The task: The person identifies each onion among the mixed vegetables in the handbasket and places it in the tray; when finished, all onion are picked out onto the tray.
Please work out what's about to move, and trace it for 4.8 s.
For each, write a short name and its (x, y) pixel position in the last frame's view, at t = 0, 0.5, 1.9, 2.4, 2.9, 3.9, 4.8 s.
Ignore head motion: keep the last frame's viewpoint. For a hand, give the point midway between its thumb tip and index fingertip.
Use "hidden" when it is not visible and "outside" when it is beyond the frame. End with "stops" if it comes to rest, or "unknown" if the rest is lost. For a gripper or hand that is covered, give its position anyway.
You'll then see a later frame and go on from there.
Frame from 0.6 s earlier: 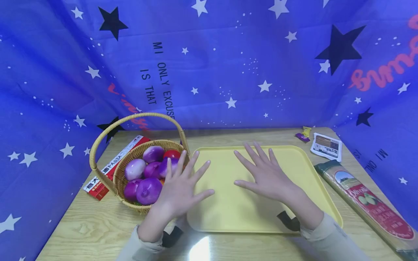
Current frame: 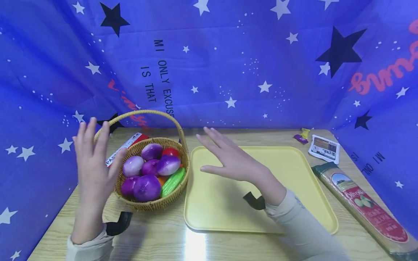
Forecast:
purple and white onion: (168, 165) (168, 165) (165, 161) (167, 155) (190, 143) (216, 140) (213, 149)
left hand: (128, 136) (104, 145) (105, 144) (105, 145) (105, 145) (104, 150) (109, 155)
right hand: (207, 150) (176, 152) (170, 161) (171, 154) (195, 145) (222, 142) (220, 149)

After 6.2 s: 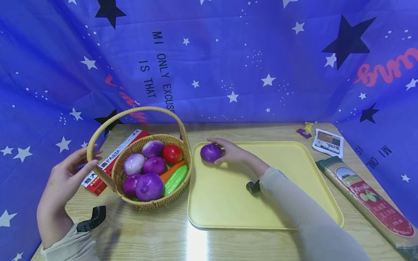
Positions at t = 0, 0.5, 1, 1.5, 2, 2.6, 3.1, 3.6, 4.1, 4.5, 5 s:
large purple onion: (150, 187) (150, 187) (150, 187) (150, 187) (150, 187) (150, 187) (148, 187) (149, 185) (154, 175) (160, 170) (175, 162)
right hand: (218, 151) (219, 140) (206, 139) (179, 143) (158, 144) (149, 177) (153, 188) (153, 184) (159, 172) (166, 167) (180, 158)

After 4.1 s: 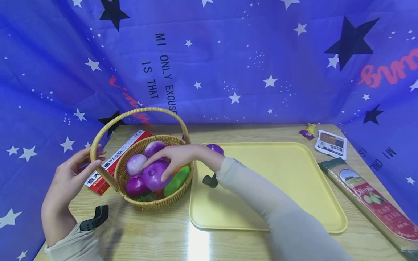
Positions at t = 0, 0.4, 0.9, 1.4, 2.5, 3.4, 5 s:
large purple onion: (156, 175) (163, 170) (177, 162) (193, 155) (221, 143) (244, 143) (250, 156)
right hand: (161, 173) (168, 167) (182, 159) (198, 151) (227, 140) (249, 140) (257, 152)

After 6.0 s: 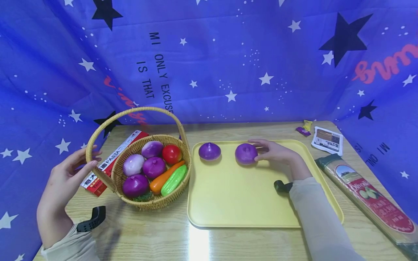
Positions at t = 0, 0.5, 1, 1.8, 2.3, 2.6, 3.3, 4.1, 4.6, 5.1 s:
right hand: (257, 149) (261, 144) (260, 138) (234, 131) (213, 133) (201, 135) (171, 136) (152, 131) (151, 135) (156, 144)

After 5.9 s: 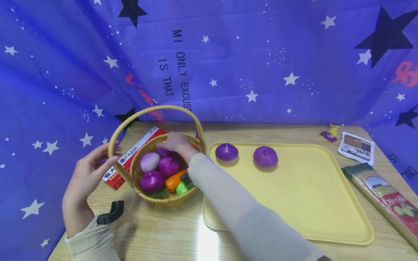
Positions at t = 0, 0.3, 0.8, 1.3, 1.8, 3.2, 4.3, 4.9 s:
white and purple onion: (165, 149) (164, 147) (163, 147) (160, 144) (164, 140) (198, 153) (253, 139) (288, 141)
right hand: (172, 146) (171, 148) (168, 147) (166, 142) (169, 138) (203, 151) (259, 138) (295, 141)

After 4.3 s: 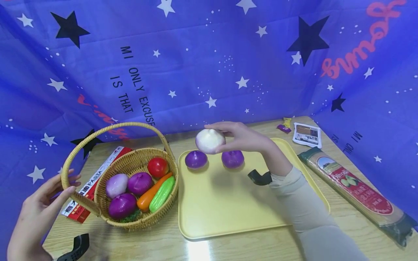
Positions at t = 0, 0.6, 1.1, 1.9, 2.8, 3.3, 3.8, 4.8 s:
white and purple onion: (210, 141) (244, 138) (263, 141) (266, 145) (266, 152) stops
right hand: (217, 139) (251, 137) (268, 139) (272, 142) (272, 150) (272, 150) (273, 145) (269, 136)

